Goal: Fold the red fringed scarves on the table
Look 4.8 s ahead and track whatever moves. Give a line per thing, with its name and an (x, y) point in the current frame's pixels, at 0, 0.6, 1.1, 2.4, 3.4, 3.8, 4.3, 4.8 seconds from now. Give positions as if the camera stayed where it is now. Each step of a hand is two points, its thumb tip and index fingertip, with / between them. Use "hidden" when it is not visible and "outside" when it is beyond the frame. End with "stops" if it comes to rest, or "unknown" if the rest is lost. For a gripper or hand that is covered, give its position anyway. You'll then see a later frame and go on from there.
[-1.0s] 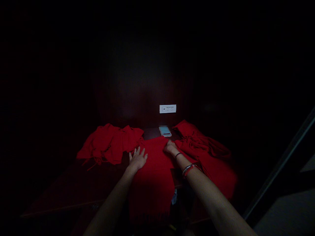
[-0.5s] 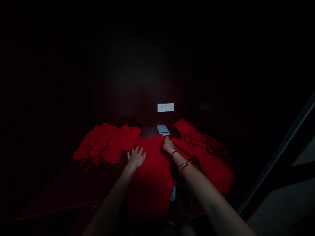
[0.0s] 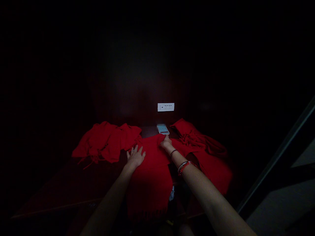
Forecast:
red fringed scarf: (150, 172) (192, 160) (208, 159) (204, 151) stops
red fringed scarf: hidden hidden hidden (164, 170) (165, 167) (165, 167) (170, 168) (171, 168)
right hand: (161, 144)/(165, 136) (185, 117)/(185, 108) (209, 123)/(209, 117) (171, 140)/(171, 133) (160, 152)/(161, 144) (167, 154)/(167, 146) (183, 157)/(180, 148) (184, 158)/(180, 147)

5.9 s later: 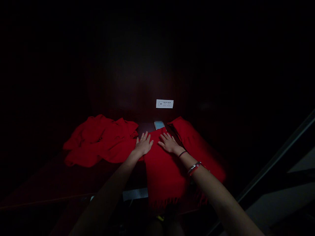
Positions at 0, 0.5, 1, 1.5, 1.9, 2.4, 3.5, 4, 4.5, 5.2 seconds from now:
red fringed scarf: (164, 167) (164, 165) (162, 161) (164, 161) (164, 167) stops
left hand: (154, 142)/(150, 137) (149, 136)/(147, 135) (144, 133)/(145, 134) (148, 132)/(148, 129) (146, 138)/(147, 135) (153, 140)/(150, 137) (147, 150)/(144, 143) (139, 154)/(140, 148) (135, 158)/(137, 150) (145, 145)/(148, 144)
right hand: (159, 143)/(162, 136) (166, 135)/(167, 134) (165, 129)/(165, 126) (162, 130)/(161, 126) (163, 140)/(163, 136) (158, 143)/(160, 138) unknown

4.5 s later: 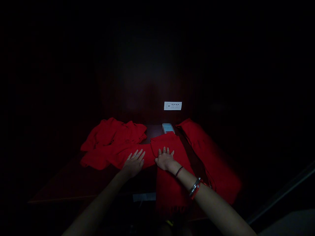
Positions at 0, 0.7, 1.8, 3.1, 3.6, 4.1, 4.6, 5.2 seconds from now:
left hand: (143, 161)/(145, 153) (153, 148)/(156, 147) (160, 155)/(158, 146) (159, 161)/(156, 149) (161, 169)/(155, 150) (160, 170)/(151, 153) (158, 155)/(157, 147) (165, 161)/(162, 150)
right hand: (154, 158)/(159, 150) (182, 150)/(179, 144) (176, 142)/(174, 142) (186, 151)/(184, 144) (166, 156)/(158, 156) (160, 151)/(158, 150) (163, 158)/(163, 149) (169, 156)/(172, 148)

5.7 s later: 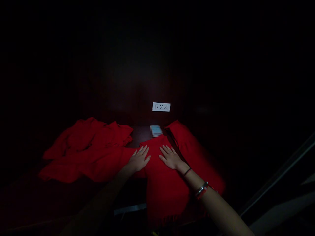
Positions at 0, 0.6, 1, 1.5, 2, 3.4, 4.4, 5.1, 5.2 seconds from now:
left hand: (150, 157)/(149, 148) (146, 161)/(146, 152) (151, 158)/(148, 148) (151, 157)/(148, 148) (152, 156)/(148, 147) (151, 168)/(147, 154) (145, 144)/(142, 140) (143, 142)/(142, 143) (143, 141)/(142, 143)
right hand: (160, 155)/(161, 148) (162, 155)/(164, 148) (160, 156)/(161, 147) (160, 155)/(162, 146) (160, 152)/(162, 145) (156, 161)/(158, 150) (167, 141)/(166, 139) (163, 136)/(163, 132) (157, 138)/(156, 134)

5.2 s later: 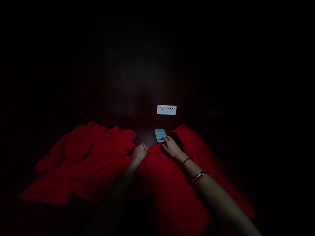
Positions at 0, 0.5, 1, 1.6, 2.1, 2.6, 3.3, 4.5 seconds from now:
left hand: (147, 148)/(146, 150) (148, 143)/(147, 145) (147, 147)/(147, 148) (149, 150)/(147, 150) (147, 148)/(147, 149) (146, 152)/(148, 148) (149, 170)/(154, 162) (153, 186)/(152, 165)
right hand: (163, 145)/(162, 140) (158, 164)/(155, 154) (158, 168)/(154, 159) (152, 171)/(151, 161) (153, 179)/(150, 172) (149, 189)/(146, 172) (165, 188)/(164, 169) (163, 177)/(162, 163)

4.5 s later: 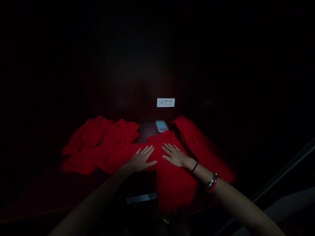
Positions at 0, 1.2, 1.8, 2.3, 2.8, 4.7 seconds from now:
red fringed scarf: (173, 168) (168, 167) (167, 164) (167, 164) (169, 160) (167, 159)
left hand: (156, 163)/(155, 148) (98, 155)/(95, 147) (127, 144)/(121, 136) (140, 140)/(140, 133) (145, 139)/(146, 134) (137, 131)/(142, 129)
right hand: (163, 156)/(163, 147) (136, 146)/(134, 143) (152, 143)/(148, 142) (153, 139)/(150, 136) (166, 116)/(165, 114) (166, 124)/(164, 121)

